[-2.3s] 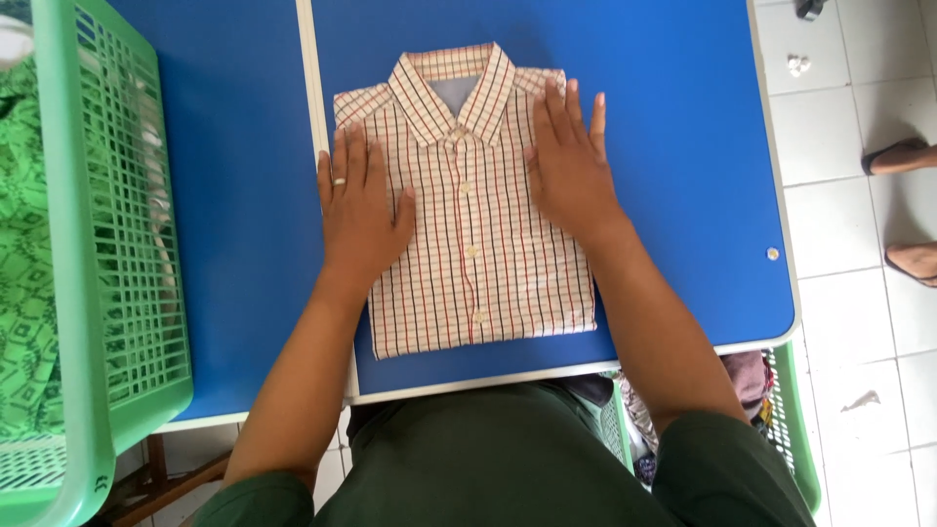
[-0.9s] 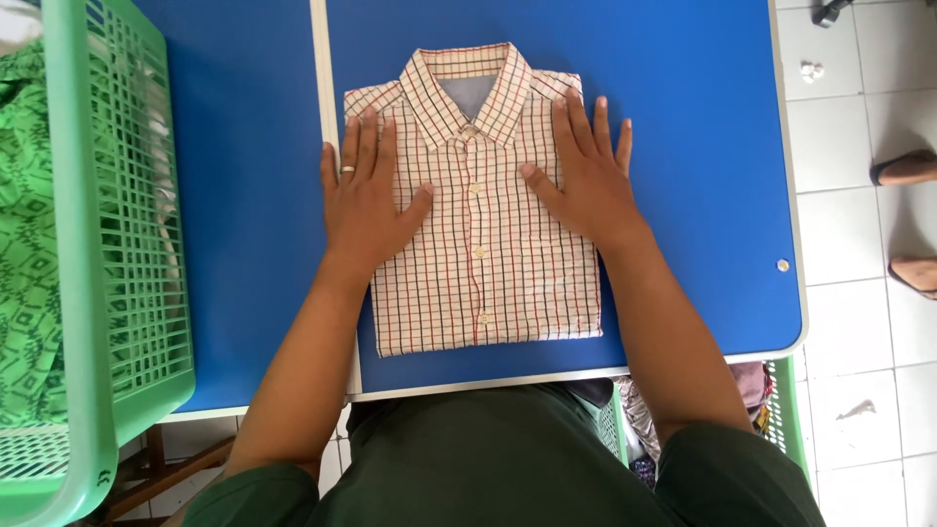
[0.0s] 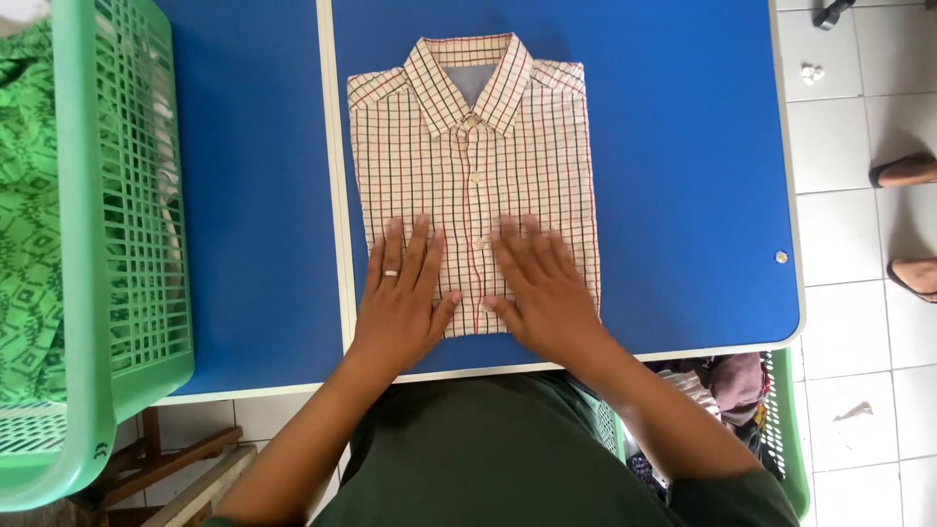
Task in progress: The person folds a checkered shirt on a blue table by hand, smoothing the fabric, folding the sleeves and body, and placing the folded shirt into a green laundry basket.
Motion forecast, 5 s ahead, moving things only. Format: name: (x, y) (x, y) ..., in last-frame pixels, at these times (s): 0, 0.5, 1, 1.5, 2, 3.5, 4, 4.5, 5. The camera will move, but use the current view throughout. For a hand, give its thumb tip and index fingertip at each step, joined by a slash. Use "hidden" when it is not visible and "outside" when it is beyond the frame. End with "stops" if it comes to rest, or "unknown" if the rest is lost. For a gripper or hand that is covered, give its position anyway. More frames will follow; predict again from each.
folded checkered shirt: (474, 198) (474, 198) (474, 198) (479, 203) (443, 208) (414, 197) (409, 199) (403, 204) (401, 203)
left hand: (461, 291)/(442, 233) (424, 285)/(393, 230) (440, 326)/(365, 264) (408, 333)/(389, 352) (309, 283)/(308, 279) (375, 317)/(368, 338) (368, 305)/(368, 283) (365, 291)/(379, 272) (314, 294)/(350, 265)
right hand: (483, 297)/(492, 237) (556, 273)/(576, 221) (560, 290)/(563, 241) (577, 287)/(593, 245) (512, 334)/(516, 283) (546, 173)/(555, 170) (543, 181)/(530, 153) (525, 181)/(508, 171) (513, 155)/(500, 131)

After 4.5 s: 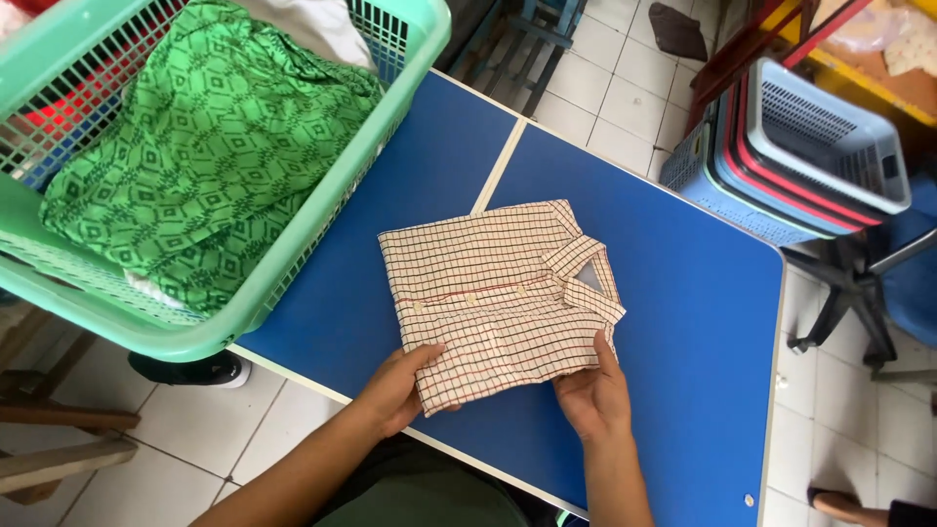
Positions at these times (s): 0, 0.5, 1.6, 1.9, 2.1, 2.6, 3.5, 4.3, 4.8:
folded checkered shirt: (498, 300) (503, 299) (229, 44) (114, 43) (151, 112) (164, 140) (197, 160) (223, 153) (223, 153)
left hand: (441, 346)/(450, 338) (428, 324)/(435, 321) (39, 172)/(80, 116) (16, 143)/(71, 190) (112, 196)/(117, 190) (144, 267)/(115, 232) (152, 256)/(152, 189) (241, 138)/(230, 64) (252, 150)/(235, 101)
right hand: (599, 332)/(581, 320) (605, 310)/(595, 291) outside outside (278, 106)/(311, 89) (306, 140)/(314, 123) (287, 169)/(247, 117) (430, 248)/(421, 237) (421, 261)/(417, 251)

